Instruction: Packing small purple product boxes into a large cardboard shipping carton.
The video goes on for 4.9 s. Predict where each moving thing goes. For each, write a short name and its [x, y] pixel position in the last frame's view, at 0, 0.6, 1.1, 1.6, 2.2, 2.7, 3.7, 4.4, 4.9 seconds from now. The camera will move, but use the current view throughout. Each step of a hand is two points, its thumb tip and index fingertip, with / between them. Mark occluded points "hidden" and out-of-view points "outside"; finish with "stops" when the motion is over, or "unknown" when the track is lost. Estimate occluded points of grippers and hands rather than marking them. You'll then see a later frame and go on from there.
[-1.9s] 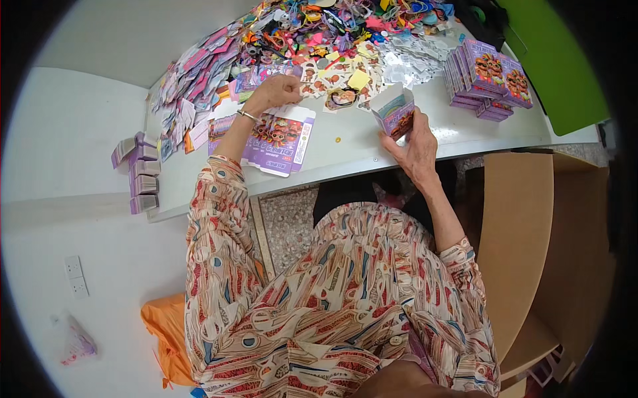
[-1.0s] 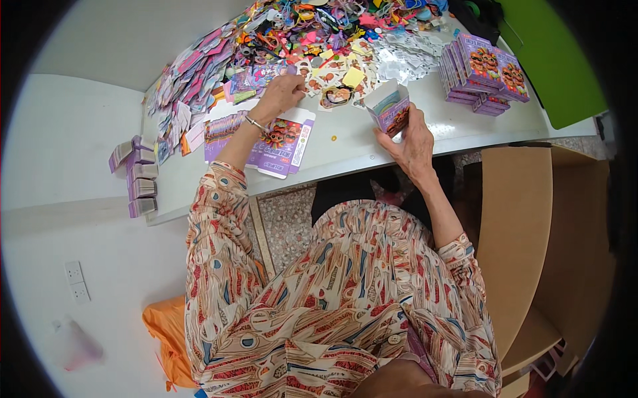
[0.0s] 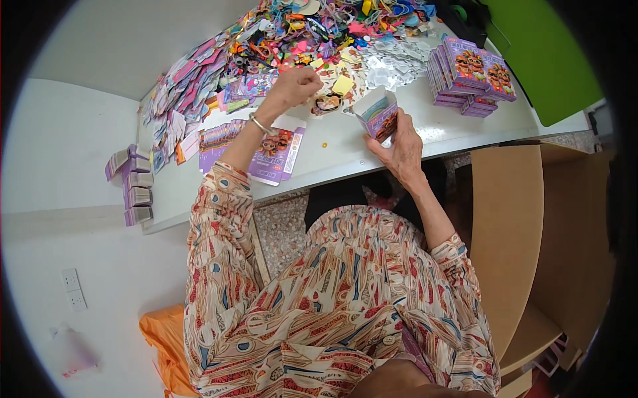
small yellowish cartoon sticker: [320, 77] [313, 71] [345, 80] [369, 96] hidden hidden hidden hidden hidden
left hand: [322, 85]/[320, 87] [307, 71]/[307, 72] [334, 70]/[334, 71] [362, 103]/[359, 104] [371, 112]/[367, 100] [373, 113]/[371, 101] [368, 102]/[366, 87] [379, 122]/[366, 92] [380, 127]/[382, 110]
right hand: [368, 137]/[394, 108] [370, 136]/[394, 108] [368, 138]/[389, 110] [369, 143]/[389, 115] [372, 140]/[395, 114] [375, 137]/[401, 111] [377, 140]/[402, 113] [374, 140]/[414, 95] [379, 142]/[400, 95]

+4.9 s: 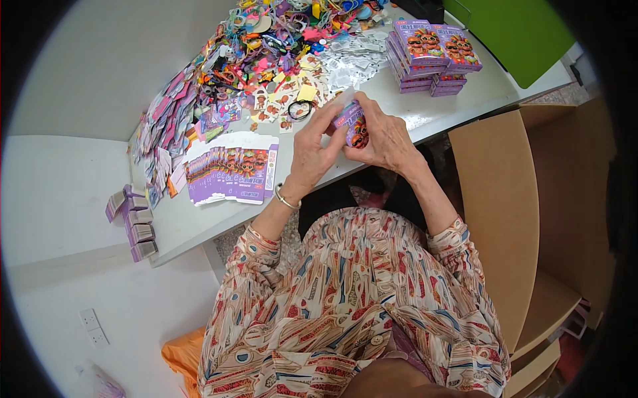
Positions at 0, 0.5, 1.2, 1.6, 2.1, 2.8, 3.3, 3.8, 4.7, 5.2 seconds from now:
small purple product box: [352, 124] [353, 129] [354, 134] [357, 134] [362, 124] [373, 104] stops
small purple product box: [254, 169] [254, 169] [254, 169] [254, 169] [254, 169] [259, 163] [257, 163] [297, 151] [310, 149] [315, 163]
left hand: [347, 130]/[345, 112] [343, 116]/[345, 109] [340, 128]/[342, 113] [349, 136]/[346, 114] [344, 135]/[340, 116] [274, 168]/[244, 150] [252, 151]/[245, 143] [290, 150]/[278, 134] [307, 153]/[305, 141] [318, 152]/[320, 136]
right hand: [350, 144]/[361, 93] [355, 148]/[363, 102] [355, 154]/[360, 109] [349, 150]/[359, 103] [352, 140]/[369, 94] [305, 179]/[306, 155] [271, 187]/[279, 155] [293, 175]/[315, 128] [317, 165]/[328, 118] [317, 175]/[317, 147]

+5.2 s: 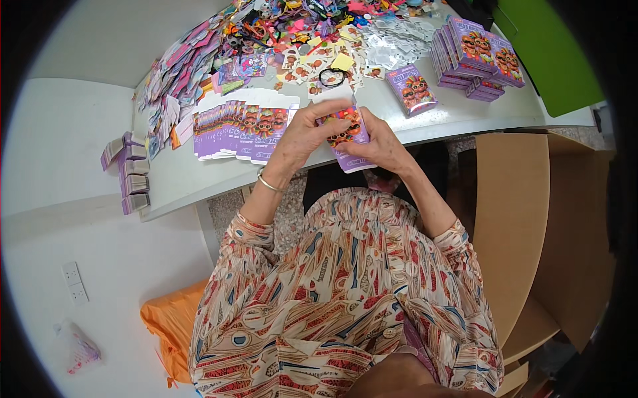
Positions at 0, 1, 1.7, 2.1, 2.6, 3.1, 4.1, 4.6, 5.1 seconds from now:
small purple product box: [346, 134] [366, 147] [366, 150] [364, 150] [369, 152] [355, 112] [391, 124] [391, 120] [378, 116]
purple cartoon card: hidden hidden hidden hidden hidden [250, 67] [250, 67] [252, 66] [271, 52]
left hand: [348, 124]/[351, 108] [345, 153]/[352, 106] [344, 124]/[348, 115] [341, 122]/[345, 117] [342, 136]/[349, 125] [330, 109]/[338, 103] [324, 73]/[317, 66] [260, 67]/[239, 65] [249, 46]/[248, 45]
right hand: [341, 147]/[344, 119] [358, 158]/[346, 134] [355, 151]/[346, 131] [354, 156]/[346, 133] [357, 151]/[349, 134] [379, 136]/[379, 88] [378, 146]/[399, 108] [380, 144]/[403, 110] [376, 141]/[401, 101]

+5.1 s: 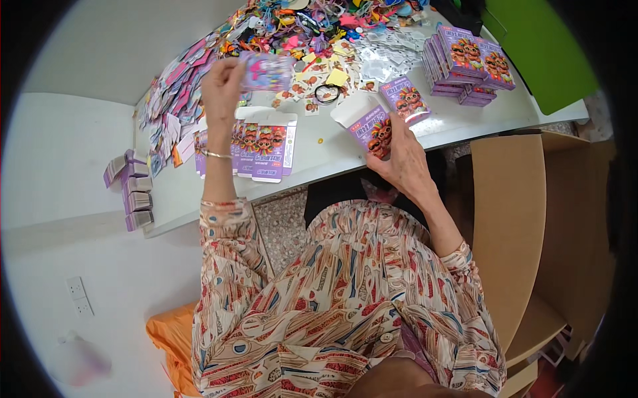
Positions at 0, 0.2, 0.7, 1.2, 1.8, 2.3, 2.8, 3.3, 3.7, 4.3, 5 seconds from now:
small purple product box: [373, 130] [371, 131] [377, 132] [374, 133] [386, 134] [383, 135] [382, 135] [382, 134] [379, 134] [370, 129] [377, 134]
purple cartoon card: [266, 73] [319, 85] [271, 80] [346, 95] hidden hidden hidden hidden hidden hidden hidden
small white doll sticker: hidden hidden hidden hidden hidden hidden hidden [297, 88] [292, 85] [327, 96] hidden
left hand: [245, 66]/[243, 65] [291, 70]/[289, 68] [253, 68]/[250, 69] [320, 82]/[319, 80] [310, 109]/[297, 104] [315, 107]/[301, 99] [317, 104]/[300, 97] [304, 94]/[292, 87] [293, 84]/[286, 84] [323, 87]/[319, 88] [313, 85]/[306, 85]
right hand: [372, 155]/[395, 113] [373, 156]/[395, 114] [378, 158]/[400, 116] [376, 156]/[396, 119] [387, 158]/[406, 118] [386, 159]/[405, 119] [385, 159]/[404, 118] [385, 159]/[404, 118] [384, 159]/[403, 119] [375, 154]/[392, 118] [382, 159]/[401, 120]

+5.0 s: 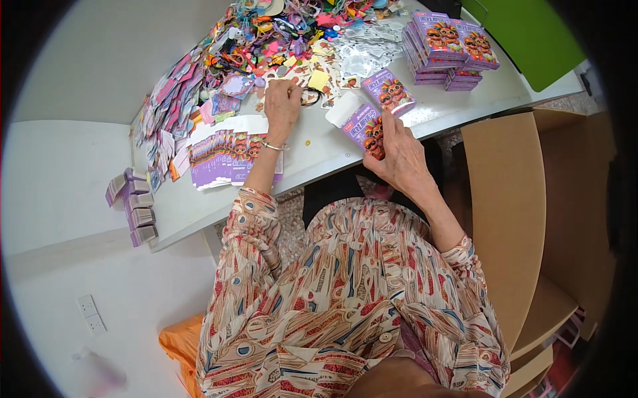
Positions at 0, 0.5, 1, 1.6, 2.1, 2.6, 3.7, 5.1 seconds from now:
small purple product box: [365, 129] [383, 128] [384, 128] [382, 127] [381, 126] [379, 126] [380, 125] [385, 127]
black hair tie with charm: [310, 97] [341, 114] stops
small silver packet: hidden hidden hidden hidden [354, 55] [349, 55] [337, 58] [351, 100]
left hand: [299, 87]/[293, 88] [332, 96]/[330, 101] [356, 71]/[348, 66] [363, 71]/[356, 64] [356, 60]/[349, 55] [345, 53]/[341, 50] [337, 65]/[331, 59] [350, 105]/[348, 100]
right hand: [372, 153]/[388, 113] [385, 153]/[405, 114] stops

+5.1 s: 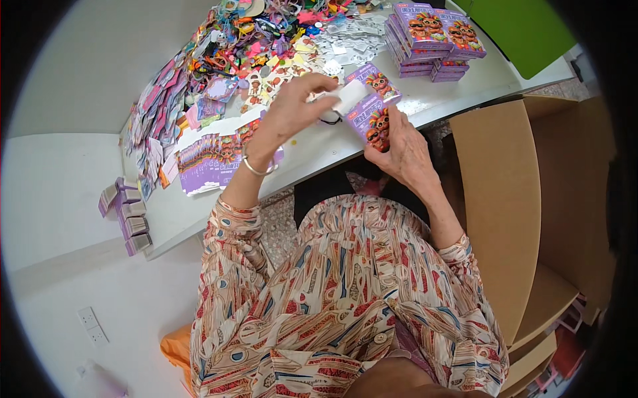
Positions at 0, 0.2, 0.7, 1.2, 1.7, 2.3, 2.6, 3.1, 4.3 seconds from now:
small purple product box: [371, 121] [381, 120] [378, 124] [369, 128] [370, 126] [367, 129] [362, 132] [365, 131] [364, 144]
black hair tie with charm: [330, 115] [330, 115] [324, 96] [354, 99] hidden hidden hidden hidden hidden
left hand: [334, 101]/[331, 96] [324, 116]/[319, 105] [317, 97]/[320, 93] [344, 107]/[345, 97] [349, 115]/[348, 98] [360, 134]/[357, 108] [353, 138]/[355, 114] [355, 138]/[355, 114] [349, 143]/[354, 121]
right hand: [373, 147]/[390, 109] [382, 143]/[402, 105] [381, 149]/[400, 112] [372, 154]/[390, 113] [370, 151]/[390, 108] [353, 149]/[386, 94] [349, 155]/[376, 93] [357, 150]/[372, 99] [351, 166]/[371, 105]

